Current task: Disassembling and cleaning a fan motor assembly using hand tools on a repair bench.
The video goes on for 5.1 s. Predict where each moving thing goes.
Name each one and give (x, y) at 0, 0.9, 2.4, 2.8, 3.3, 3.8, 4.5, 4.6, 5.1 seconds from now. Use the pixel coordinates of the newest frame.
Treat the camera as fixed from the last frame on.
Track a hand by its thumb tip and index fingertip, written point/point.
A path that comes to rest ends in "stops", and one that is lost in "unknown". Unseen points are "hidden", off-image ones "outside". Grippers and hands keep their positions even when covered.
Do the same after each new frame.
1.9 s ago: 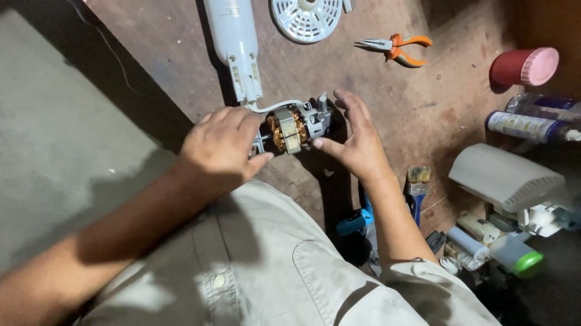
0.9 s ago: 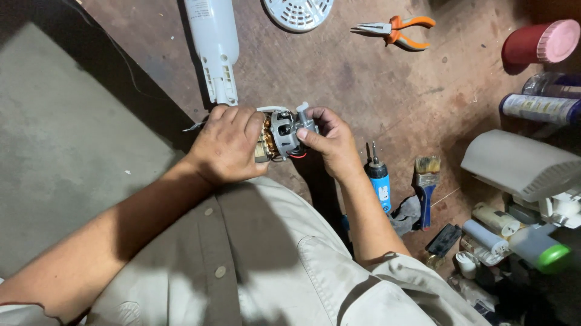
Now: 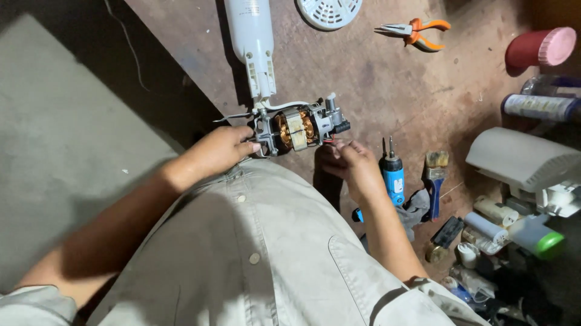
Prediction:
fan motor with copper windings: (294, 129) (286, 133) (275, 138) (279, 137) (279, 136) (279, 135) (250, 138) (258, 134) (302, 104)
metal motor end cover with gearbox: (329, 120) (317, 123) (311, 127) (313, 120) (315, 114) (316, 124) (295, 125) (303, 121) (357, 93)
white plastic fan column: (251, 27) (248, 37) (230, 27) (233, 32) (230, 26) (224, 10) outside outside outside
left hand: (259, 148)/(256, 140) (272, 138)/(268, 144) (246, 152)/(236, 153) (244, 153)/(237, 153) (246, 154)/(235, 152) (246, 151)/(238, 160) (223, 154)/(221, 157) (231, 153)/(229, 155) (276, 123)/(269, 125)
right hand: (339, 143)/(333, 141) (302, 128)/(296, 138) (298, 126)/(313, 136) (306, 124)/(322, 127) (337, 114)/(334, 119) (305, 154)/(300, 153) (286, 150)/(283, 140) (288, 150)/(287, 139) (323, 119)/(333, 104)

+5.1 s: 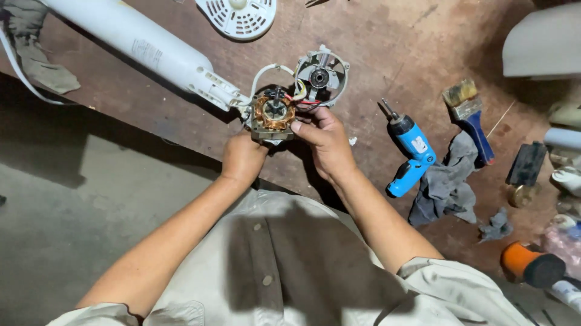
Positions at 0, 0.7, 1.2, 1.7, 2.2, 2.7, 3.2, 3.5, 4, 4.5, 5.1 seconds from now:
fan motor with copper windings: (273, 115) (281, 113) (272, 118) (261, 135) (272, 114) (288, 90) (289, 86) (283, 94) (279, 109) (279, 102) (278, 97)
metal motor end cover with gearbox: (320, 77) (321, 75) (309, 64) (293, 90) (294, 61) (295, 45) (293, 32) (295, 46) (301, 66) (284, 53) (289, 54)
white plastic fan column: (129, 38) (135, 41) (126, 40) (123, 49) (127, 33) (104, 18) (102, 22) stops
left hand: (266, 141)/(262, 144) (270, 141)/(273, 144) (282, 147)/(278, 134) (254, 144)/(246, 108) (262, 126)/(259, 91) (271, 97)/(266, 81) (271, 86)/(262, 75) (265, 129)/(259, 58) (268, 132)/(260, 80) (265, 126)/(259, 69) (269, 122)/(263, 71)
right hand: (288, 125)/(294, 105) (296, 122)/(299, 107) (287, 130)/(296, 114) (279, 148)/(291, 134) (297, 119)/(301, 108) (312, 99)/(308, 92) (313, 86)/(310, 82) (311, 103)/(311, 95) (302, 130)/(303, 116) (289, 139)/(293, 126) (286, 133)/(298, 118)

